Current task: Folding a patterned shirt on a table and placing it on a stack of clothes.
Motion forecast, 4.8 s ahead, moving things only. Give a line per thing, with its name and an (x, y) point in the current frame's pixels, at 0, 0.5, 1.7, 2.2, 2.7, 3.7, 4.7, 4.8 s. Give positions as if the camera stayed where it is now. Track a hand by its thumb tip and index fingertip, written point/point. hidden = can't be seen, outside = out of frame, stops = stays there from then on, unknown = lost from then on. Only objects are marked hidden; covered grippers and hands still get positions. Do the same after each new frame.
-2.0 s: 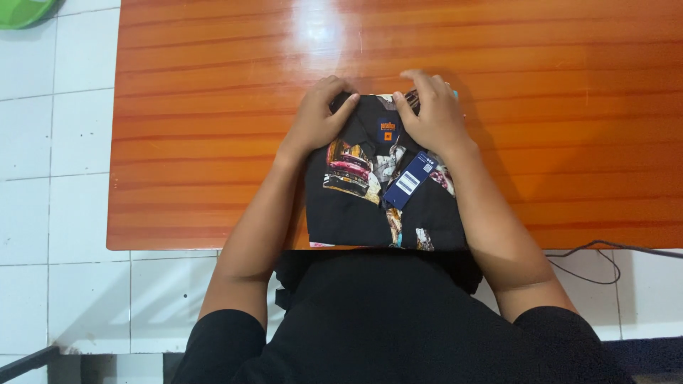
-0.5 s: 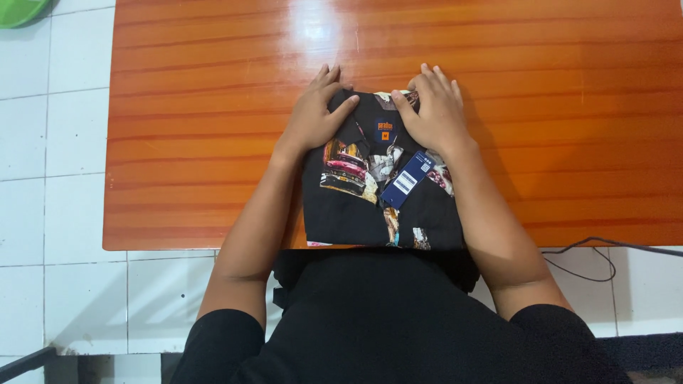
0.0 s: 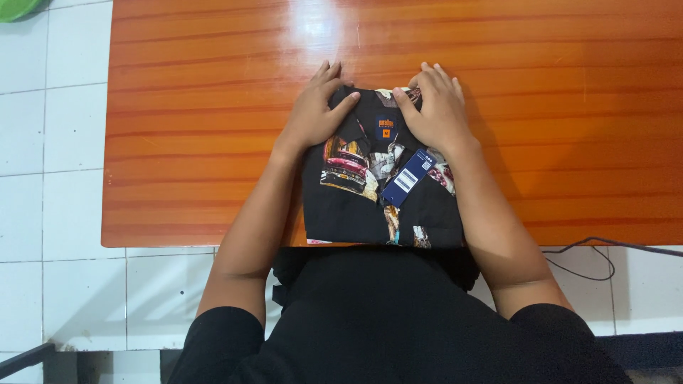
left hand: (357, 98)/(350, 83) (357, 98)/(351, 84) (356, 97)/(348, 84) (356, 97)/(347, 82) (356, 96)/(348, 84) (363, 153)/(370, 137) (376, 139)/(374, 126) (375, 140)/(373, 126)
right hand: (397, 93)/(413, 88) (398, 93)/(413, 87) (398, 91)/(415, 70) (398, 92)/(417, 81) (400, 92)/(415, 90) (399, 147)/(391, 137) (390, 145)/(389, 138) (387, 142)/(387, 135)

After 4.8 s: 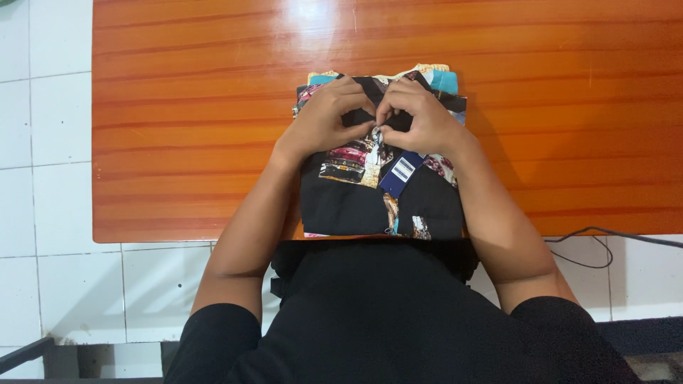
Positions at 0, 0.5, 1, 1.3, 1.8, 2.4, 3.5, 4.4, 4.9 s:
left hand: (371, 129)/(370, 115) (369, 137)/(372, 114) (381, 147)/(374, 117) (379, 149)/(372, 118) (337, 80)/(333, 76) (375, 115)/(372, 73) (397, 188)/(387, 143) (397, 189)/(388, 145) (405, 210)/(410, 157)
right hand: (383, 132)/(384, 124) (377, 134)/(379, 115) (409, 78)/(414, 72) (416, 78)/(423, 73) (414, 72)/(421, 61) (380, 111)/(380, 82) (395, 193)/(399, 152) (395, 194)/(398, 154) (395, 217)/(396, 177)

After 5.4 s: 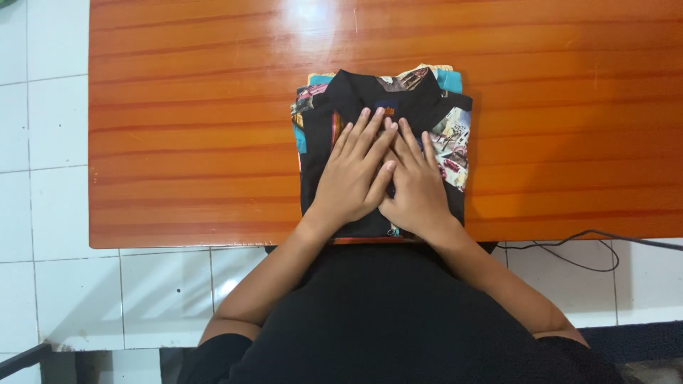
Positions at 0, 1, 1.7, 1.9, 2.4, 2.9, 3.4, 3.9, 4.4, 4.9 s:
left hand: (393, 163)/(391, 123) (390, 154)/(384, 115) (389, 156)/(384, 112) (388, 155)/(384, 114) (389, 155)/(384, 115) (390, 153)/(384, 112) (391, 154)/(385, 112) (387, 154)/(374, 106) (382, 155)/(376, 110) (343, 175)/(334, 136)
right hand: (378, 178)/(379, 134) (379, 163)/(378, 126) (384, 160)/(381, 127) (381, 157)/(382, 130) (382, 158)/(381, 130) (384, 161)/(381, 130) (384, 161)/(381, 132) (379, 160)/(400, 106) (387, 157)/(388, 124) (444, 148)/(460, 113)

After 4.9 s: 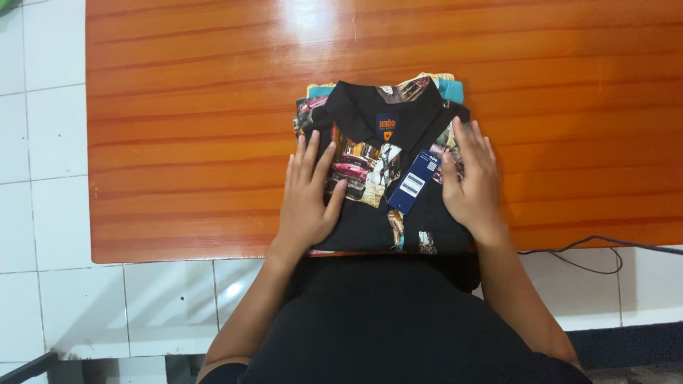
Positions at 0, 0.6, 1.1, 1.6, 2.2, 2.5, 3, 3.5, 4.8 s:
left hand: (344, 183)/(334, 145) (342, 180)/(330, 142) (336, 174)/(322, 140) (300, 108)/(270, 63) (320, 79)/(314, 89) (321, 80)/(311, 91) (321, 79)/(311, 89) (321, 79)/(306, 85) (300, 107)/(301, 102)
right hand: (444, 154)/(460, 120) (435, 152)/(452, 119) (435, 151)/(453, 115) (443, 125)/(456, 87) (431, 74)/(442, 80) (429, 72)/(442, 80) (428, 74)/(439, 82) (429, 72)/(439, 78) (406, 104)/(449, 103)

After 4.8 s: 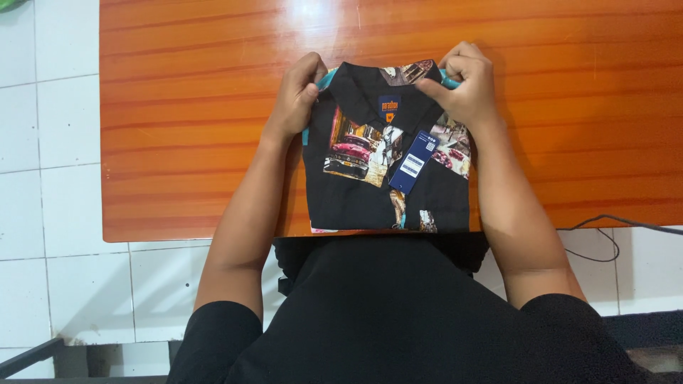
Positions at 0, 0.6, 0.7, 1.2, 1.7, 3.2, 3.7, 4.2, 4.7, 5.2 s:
left hand: (310, 85)/(311, 84) (340, 74)/(320, 82) (337, 71)/(323, 77) (330, 73)/(331, 66) (320, 76)/(325, 71) (381, 129)/(381, 114) (383, 123)/(368, 114) (382, 131)/(375, 125) (385, 132)/(375, 125) (388, 130)/(376, 124)
right hand: (416, 86)/(459, 86) (425, 66)/(445, 75) (429, 61)/(442, 69) (429, 68)/(433, 65) (443, 81)/(441, 74) (412, 115)/(419, 103) (405, 108)/(409, 94) stops

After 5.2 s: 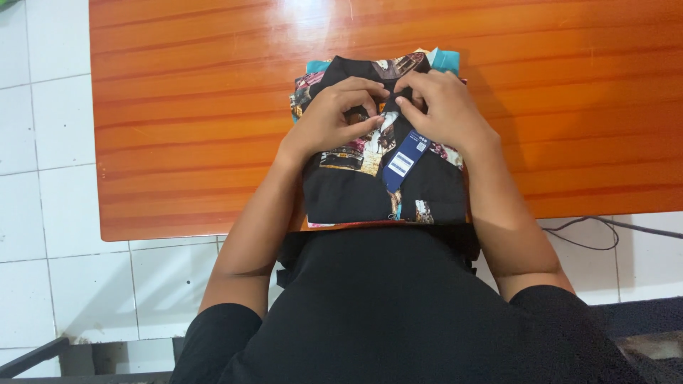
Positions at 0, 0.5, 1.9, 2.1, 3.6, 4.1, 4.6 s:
right hand: (401, 104)/(400, 92) (401, 100)/(397, 96) (401, 104)/(400, 93) (401, 101)/(400, 90) outside (438, 33)/(418, 37) (424, 45)/(419, 42)

